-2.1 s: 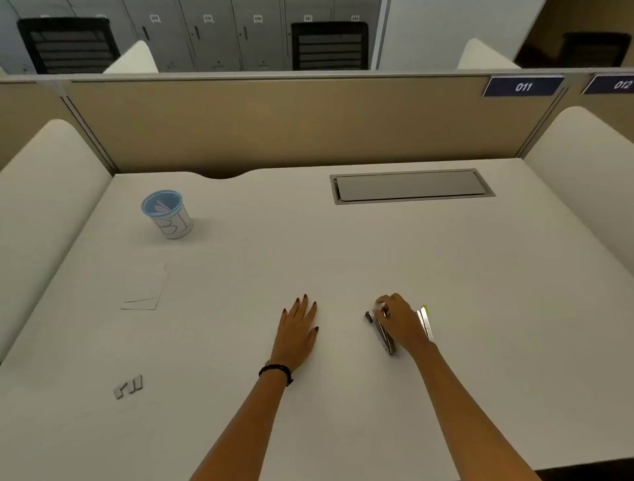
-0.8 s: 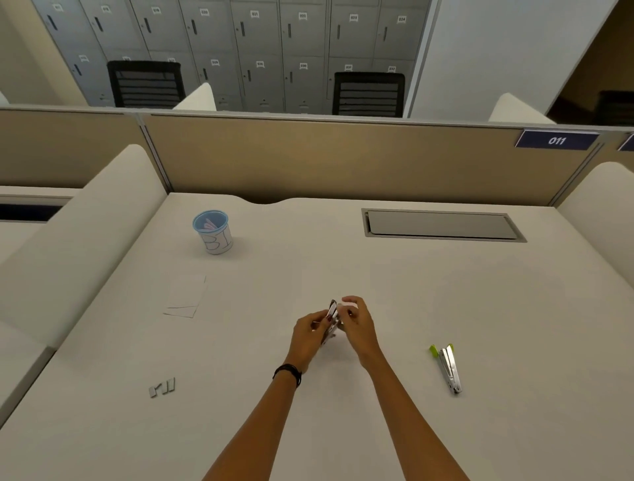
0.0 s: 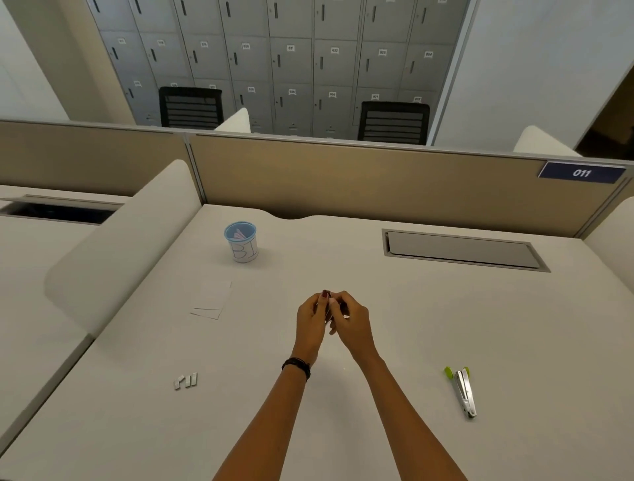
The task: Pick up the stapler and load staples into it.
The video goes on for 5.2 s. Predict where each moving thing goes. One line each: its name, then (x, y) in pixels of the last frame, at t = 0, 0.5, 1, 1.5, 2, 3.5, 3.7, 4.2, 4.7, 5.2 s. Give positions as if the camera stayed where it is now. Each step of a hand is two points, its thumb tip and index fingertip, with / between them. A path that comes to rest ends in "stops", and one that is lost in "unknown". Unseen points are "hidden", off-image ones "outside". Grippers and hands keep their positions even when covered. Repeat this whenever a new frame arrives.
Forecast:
silver stapler with black tips: (331, 309) (328, 294) (335, 290) (315, 284) (317, 273) (333, 274) (331, 272) (330, 268) (339, 274) (343, 275)
left hand: (324, 294)/(337, 300) (321, 283)/(334, 290) (322, 279)/(338, 286) (280, 269)/(295, 264) (308, 265)/(327, 270) (329, 260)/(341, 280) (328, 262)/(340, 281) (326, 260)/(339, 275) (335, 266)/(345, 282) (339, 266)/(348, 283)
right hand: (331, 300)/(327, 304) (326, 289)/(325, 296) (333, 285)/(332, 294) (345, 295)/(341, 293) (332, 303)/(332, 291) (342, 287)/(337, 290) (345, 282)/(339, 280) (334, 290)/(338, 281) (344, 294)/(343, 285) (346, 277)/(344, 278)

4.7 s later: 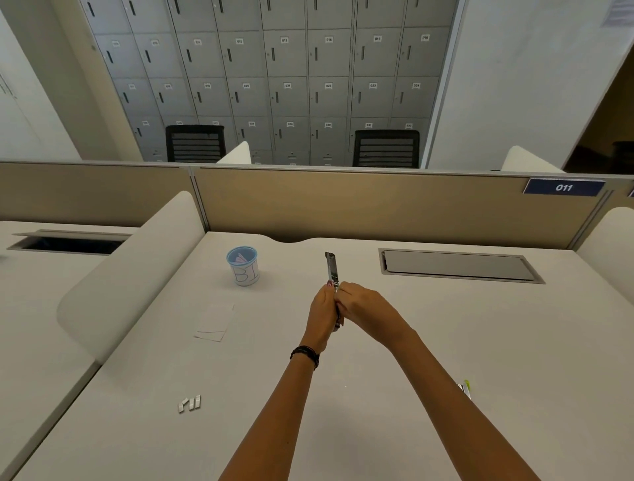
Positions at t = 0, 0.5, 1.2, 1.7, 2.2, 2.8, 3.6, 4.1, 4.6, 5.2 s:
left hand: (331, 283)/(341, 298) (335, 284)/(344, 300) (342, 285)/(352, 303) (332, 279)/(353, 295) (336, 281)/(349, 294) (342, 287)/(354, 299) (336, 292)/(347, 308) (337, 288)/(347, 303) (335, 289)/(344, 301) (339, 283)/(354, 295)
right hand: (340, 310)/(339, 302) (341, 294)/(340, 295) (344, 293)/(346, 297) (339, 303)/(339, 297) (338, 309)/(341, 297) (344, 302)/(341, 295) (339, 299)/(337, 296) (342, 296)/(335, 293) (339, 298)/(335, 297) (350, 274)/(345, 271)

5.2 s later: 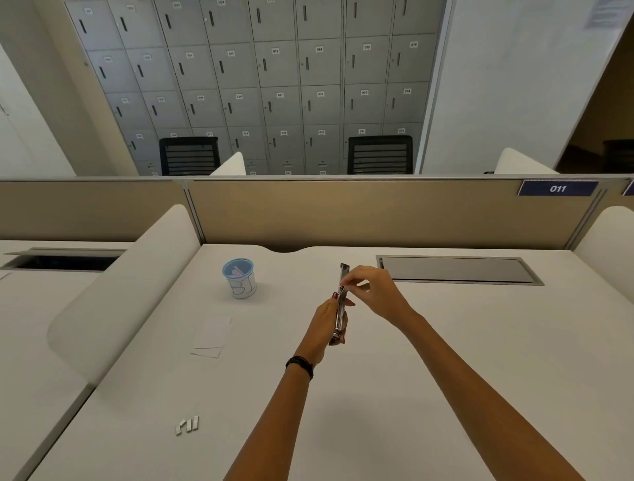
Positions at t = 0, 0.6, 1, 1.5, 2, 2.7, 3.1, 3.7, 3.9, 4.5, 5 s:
silver stapler with black tips: (341, 303) (306, 329) (230, 374) (139, 401) (162, 381) (235, 345) (256, 335) (297, 302) (311, 288) (340, 273) (342, 283)
strip of staples: (195, 423) (195, 423) (195, 423) (195, 423) (199, 418) (234, 348) (256, 337) (300, 302) (313, 294) (345, 289) hidden
left hand: (337, 295)/(353, 306) (306, 308)/(317, 330) (229, 350)/(240, 371) (139, 385)/(149, 397) (161, 364)/(171, 375) (233, 331)/(253, 338) (251, 323)/(273, 330) (290, 302)/(302, 316) (304, 291)/(317, 302) (334, 276)/(350, 280) (339, 279)/(357, 285)
right hand: (347, 285)/(342, 283) (309, 305)/(306, 300) (229, 350)/(228, 346) (188, 431)/(183, 404) (198, 413)/(187, 402) (229, 350)/(232, 344) (251, 340)/(254, 333) (303, 298)/(303, 288) (320, 292)/(318, 285) (350, 296)/(351, 289) (343, 325)/(350, 301)

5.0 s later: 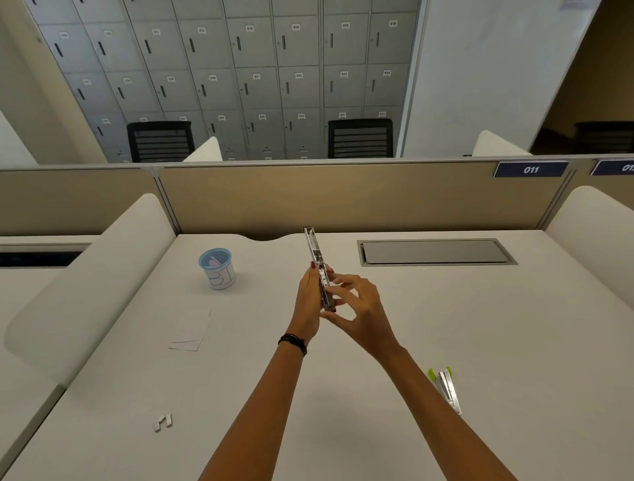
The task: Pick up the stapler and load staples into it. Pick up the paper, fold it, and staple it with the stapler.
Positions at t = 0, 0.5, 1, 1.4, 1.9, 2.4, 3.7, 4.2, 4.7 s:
silver stapler with black tips: (320, 270) (316, 274) (322, 278) (324, 273) (315, 278) (276, 297) (212, 330) (247, 303) (316, 286)
small white paper slip: (189, 329) (189, 329) (189, 329) (189, 329) (189, 329) (189, 329) (192, 322) (214, 294) (290, 262)
left hand: (317, 266)/(336, 271) (315, 273)/(322, 264) (322, 282)/(328, 273) (321, 277)/(327, 273) (310, 282)/(317, 282) (233, 307)/(225, 303) (181, 310)/(182, 310) (197, 287)/(198, 285) (279, 266)/(280, 257)
right hand: (322, 313)/(329, 288) (333, 303)/(335, 281) (326, 276)/(328, 262) (326, 264)/(328, 260) (317, 270)/(318, 268) (271, 282)/(275, 279) (205, 334)/(204, 329) (229, 296)/(236, 292) (296, 270)/(298, 266)

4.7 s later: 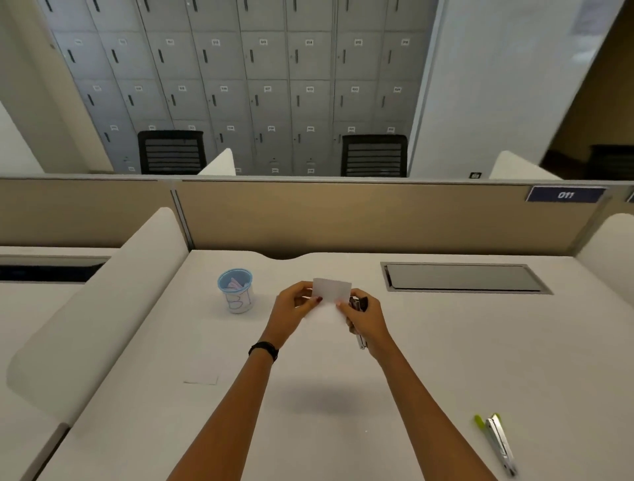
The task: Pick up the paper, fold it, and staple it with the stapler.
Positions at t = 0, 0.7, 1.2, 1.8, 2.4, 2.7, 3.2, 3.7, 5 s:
silver stapler with black tips: (360, 320) (440, 344) (438, 348) (416, 335) (403, 342) (408, 350) (404, 364) (391, 339) (410, 367)
small white paper slip: (332, 292) (392, 328) (389, 332) (382, 350) (365, 346) (363, 327) (359, 330) (364, 327) (361, 335)
left hand: (318, 295)/(319, 286) (364, 317)/(381, 319) (361, 311)/(380, 317) (365, 331)/(373, 331) (349, 318)/(350, 313) (353, 330)/(351, 335) (344, 327)/(344, 328) (348, 324)/(349, 325) (344, 332)/(343, 330)
right hand: (338, 301)/(339, 296) (414, 319)/(404, 322) (410, 318)/(401, 322) (380, 324)/(378, 326) (373, 336)/(373, 337) (376, 324)/(374, 324) (385, 325)/(384, 321) (363, 343)/(369, 324) (385, 346)/(389, 340)

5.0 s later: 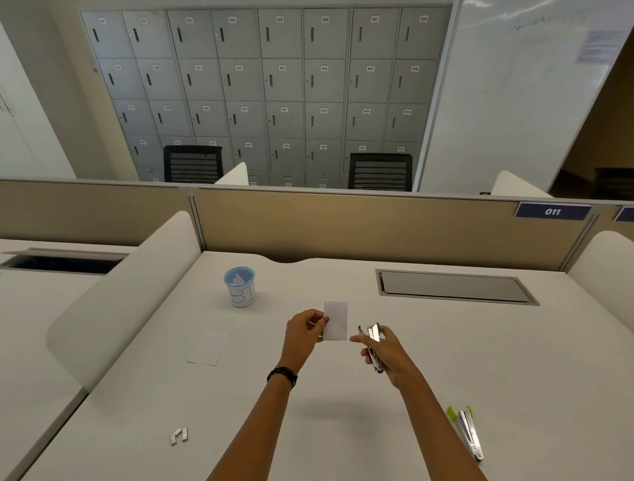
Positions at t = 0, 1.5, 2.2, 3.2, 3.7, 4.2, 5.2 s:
silver stapler with black tips: (374, 346) (366, 343) (370, 350) (431, 417) stops
small white paper slip: (336, 320) (351, 324) (344, 319) (360, 352) (361, 345) (352, 330) (304, 291)
left hand: (323, 319)/(323, 318) (338, 324)/(340, 326) (329, 321)/(332, 320) (343, 347)/(347, 343) (351, 336)/(350, 324) (344, 322)/(342, 311) (288, 339)/(287, 327)
right hand: (359, 333)/(364, 330) (349, 321)/(351, 323) (365, 330)/(359, 333) (425, 410)/(435, 410) (379, 351)/(374, 349) (353, 325)/(356, 327) (315, 290)/(317, 287)

